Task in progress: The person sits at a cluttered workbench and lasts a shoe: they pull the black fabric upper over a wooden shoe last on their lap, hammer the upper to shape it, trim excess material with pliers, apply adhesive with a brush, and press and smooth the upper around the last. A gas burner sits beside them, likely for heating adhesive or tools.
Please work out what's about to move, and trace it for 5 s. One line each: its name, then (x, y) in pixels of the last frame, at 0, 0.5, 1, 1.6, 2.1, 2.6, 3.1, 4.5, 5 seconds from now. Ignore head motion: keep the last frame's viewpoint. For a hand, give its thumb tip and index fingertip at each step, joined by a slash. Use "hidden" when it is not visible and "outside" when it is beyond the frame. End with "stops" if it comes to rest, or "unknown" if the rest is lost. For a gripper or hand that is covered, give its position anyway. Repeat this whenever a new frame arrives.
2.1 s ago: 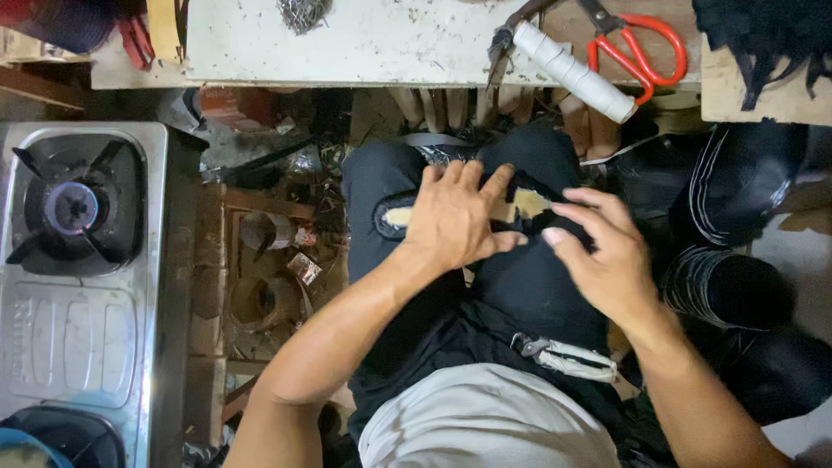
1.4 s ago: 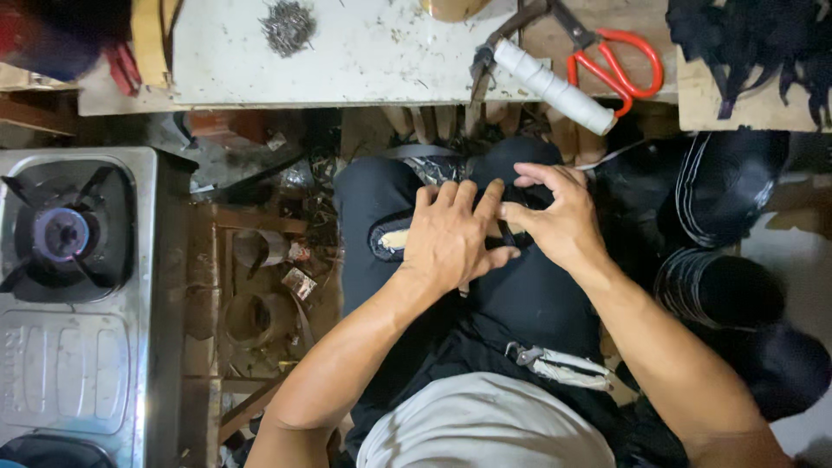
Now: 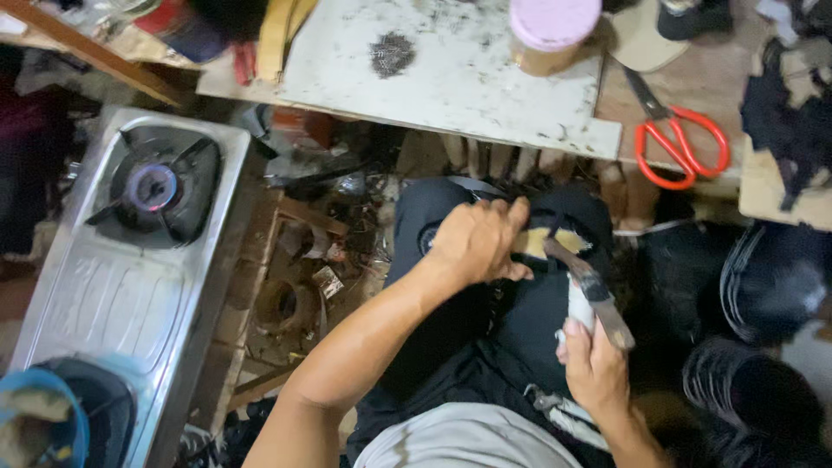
black shoe with bow on wooden last: (520, 242) (511, 244) (511, 244) (511, 244) (511, 244) (511, 244) (481, 252) (510, 236) (506, 238)
hammer with white wrapped handle: (585, 296) (592, 312) (603, 317) (601, 312) (607, 304) (614, 302) (657, 272) (636, 234) (576, 275)
tan strip: hidden hidden hidden (282, 17) (126, 151) (300, 214) (534, 252) (516, 239) (507, 237)
left hand: (526, 279)/(513, 207) (300, 63)/(283, 50) (254, 40)/(250, 46) (296, 53)/(284, 56) (173, 162)/(160, 152) (345, 241)/(345, 243) (435, 307)/(429, 264) (457, 230)/(449, 208) (456, 229)/(448, 208)
right hand: (572, 325)/(570, 329) (577, 334)/(570, 328) (585, 337)/(597, 310) (576, 322)/(585, 305) (587, 320)/(597, 291) (557, 325)/(592, 298) (589, 294)/(621, 272) (597, 255)/(612, 238) (561, 290)/(571, 281)

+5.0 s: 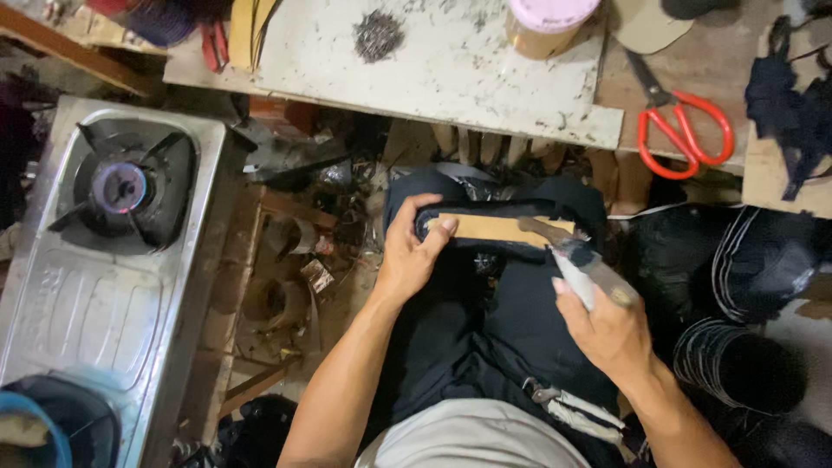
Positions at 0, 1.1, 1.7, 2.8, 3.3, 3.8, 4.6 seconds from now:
black shoe with bow on wooden last: (502, 227) (503, 227) (503, 235) (494, 132) outside outside outside
hammer with white wrapped handle: (576, 266) (549, 273) (595, 133) (608, 104) stops
left hand: (452, 221)/(442, 200) (444, 221)/(438, 200) (447, 228)/(437, 207) (511, 213)/(459, 139) outside outside outside
right hand: (561, 282)/(570, 272) (538, 306)/(544, 285) (582, 167)/(611, 121) (538, 241)/(564, 173) (496, 265)/(497, 238) stops

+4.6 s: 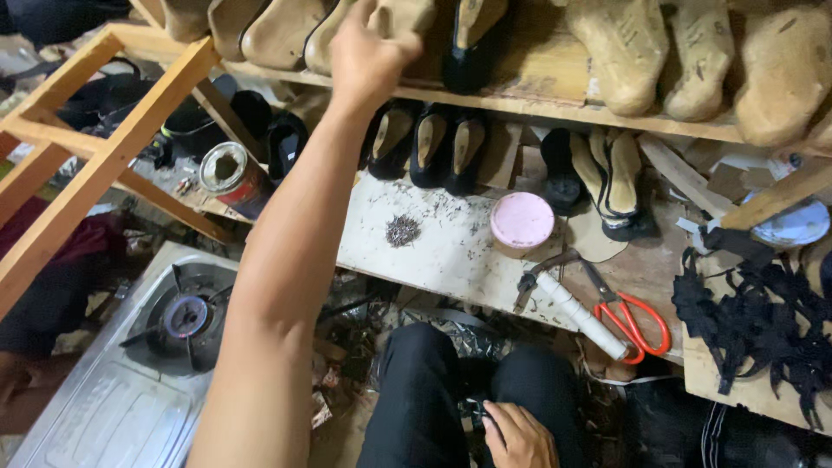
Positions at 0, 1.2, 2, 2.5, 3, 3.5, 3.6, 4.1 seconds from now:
wooden shoe last: (397, 18) (156, 311) (342, 357) (456, 399) (442, 402) (484, 409) (484, 412) (482, 419)
black fabric shoe upper: hidden hidden hidden hidden (145, 334) (460, 383) (454, 391) (460, 415)
left hand: (414, 35)/outside (162, 334)/(131, 339) (335, 419)/(317, 423) (214, 382)/(187, 357) (247, 410)/(241, 390) (374, 414)/(361, 378) (360, 399)/(370, 376) (380, 412)/(380, 412)
right hand: (489, 422)/(489, 401) (488, 423)/(489, 405) (415, 447)/(429, 385) (481, 428)/(465, 371) (459, 443)/(458, 399) outside outside outside

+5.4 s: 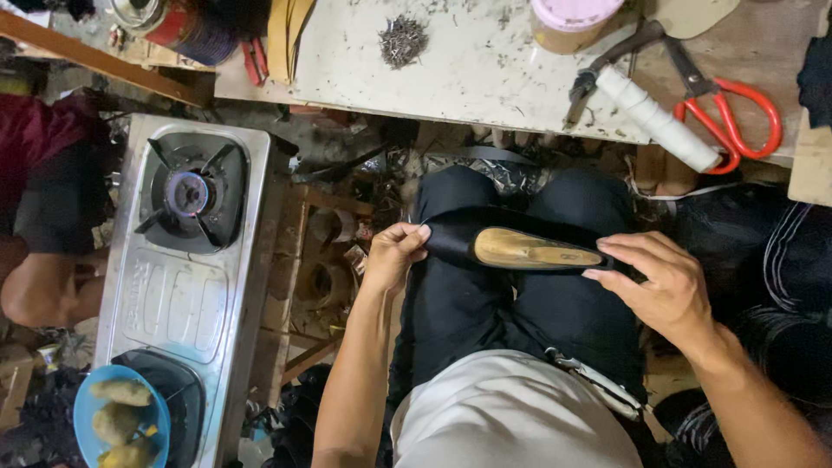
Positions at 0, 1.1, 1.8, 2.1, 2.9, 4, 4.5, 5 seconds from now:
pliers with white wrapped handles: (593, 381) (593, 381) (593, 381) (593, 381) (593, 381) (593, 381) (579, 375) (639, 311)
wooden shoe last: (526, 250) (516, 266) (512, 276) (510, 276) (564, 246) (509, 294) (508, 280) (518, 290)
black fabric shoe upper: (501, 238) (505, 245) (493, 256) (495, 258) (524, 246) (509, 284) (511, 275) (521, 287)
left hand: (423, 228)/(423, 234) (403, 247)/(406, 250) (401, 244)/(402, 248) (396, 238)/(399, 244) (438, 248)/(442, 252) (503, 262)/(509, 234) (502, 241)/(507, 220) (514, 253)/(520, 224)
right hand: (591, 277)/(603, 248) (601, 291)/(610, 244) (596, 326)/(595, 274) (593, 313)/(602, 280) (625, 262)/(642, 245) (513, 270)/(512, 251) (578, 387)/(587, 357) (626, 350)/(637, 338)

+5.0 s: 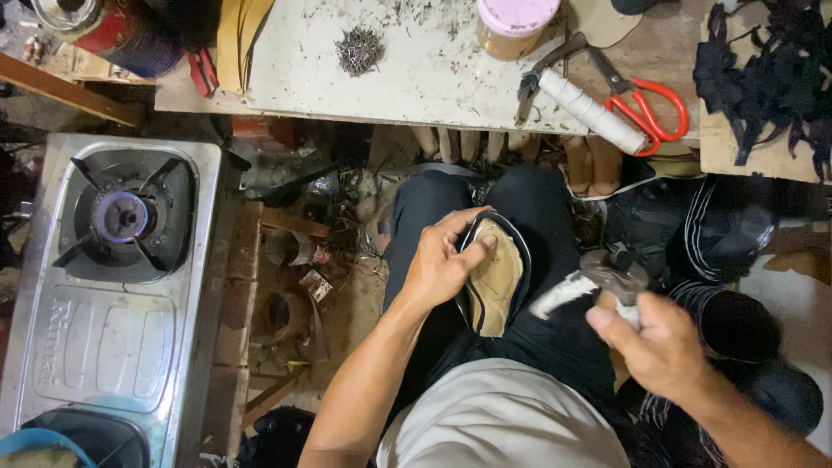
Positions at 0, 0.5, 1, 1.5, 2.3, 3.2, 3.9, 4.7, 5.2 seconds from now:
pliers with white wrapped handles: (601, 286) (573, 291) (584, 298) (561, 282) (567, 296) (519, 287) (552, 369) (563, 386) (563, 386)
wooden shoe last: (494, 277) (503, 287) (534, 296) (518, 299) (519, 310) (498, 314) (475, 278) (471, 238) (478, 251)
black fabric shoe upper: (497, 273) (504, 276) (535, 276) (519, 285) (525, 298) (497, 295) (477, 272) (464, 233) (466, 242)
left hand: (487, 240)/(488, 214) (500, 261)/(504, 231) (531, 289)/(539, 255) (519, 287)/(535, 243) (522, 279)/(534, 254) (484, 287)/(497, 240) (451, 250)/(449, 208) (435, 233)/(437, 215) (434, 246)/(429, 221)
right hand: (596, 324)/(602, 313) (555, 306)/(544, 276) (581, 305)/(570, 314) (558, 297)/(569, 298) (563, 312)/(574, 315) (514, 300)/(525, 301) (554, 367)/(559, 346) (527, 310)/(548, 262) (539, 321)/(537, 276)

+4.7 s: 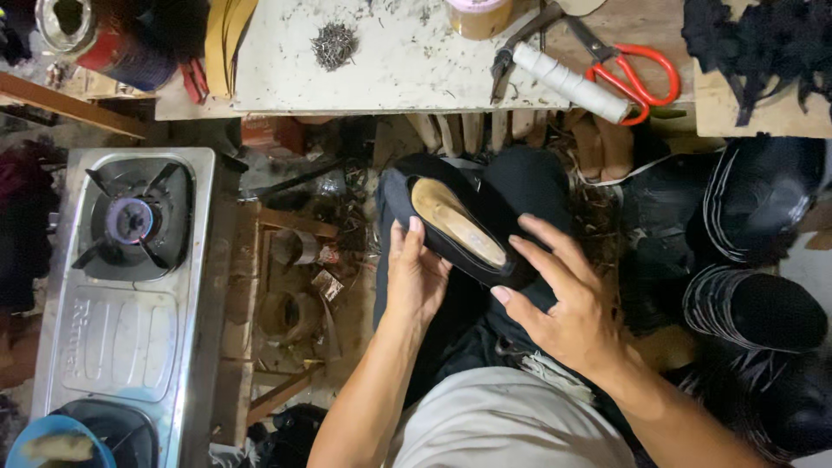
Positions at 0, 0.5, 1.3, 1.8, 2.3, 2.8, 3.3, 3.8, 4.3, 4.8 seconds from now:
pliers with white wrapped handles: (553, 373) (553, 373) (553, 373) hidden hidden hidden (540, 369) (566, 317) (559, 220) (561, 213)
wooden shoe last: (452, 224) (454, 234) (462, 267) (497, 353) (495, 363) (498, 367) (489, 193) (486, 213) (479, 226) (483, 221)
black fabric shoe upper: (445, 218) (441, 225) (450, 251) (498, 315) (490, 323) (494, 325) (492, 193) (488, 213) (482, 226) (486, 222)
left hand: (413, 219)/(418, 202) (411, 231)/(409, 208) (420, 252)/(420, 222) (455, 306)/(457, 281) (440, 294)/(438, 300) (438, 291)/(530, 301) (500, 238)/(482, 192) (522, 244)/(510, 206) (523, 245)/(513, 214) (526, 243)/(517, 213)
right hand: (501, 291)/(518, 239) (516, 303)/(513, 256) (525, 343)/(518, 273) (548, 300)/(550, 291) (540, 294)/(545, 295) (530, 293)/(519, 294) (541, 382)/(550, 348) (555, 339)/(558, 286) (564, 229)/(557, 231) (563, 232)/(576, 232)

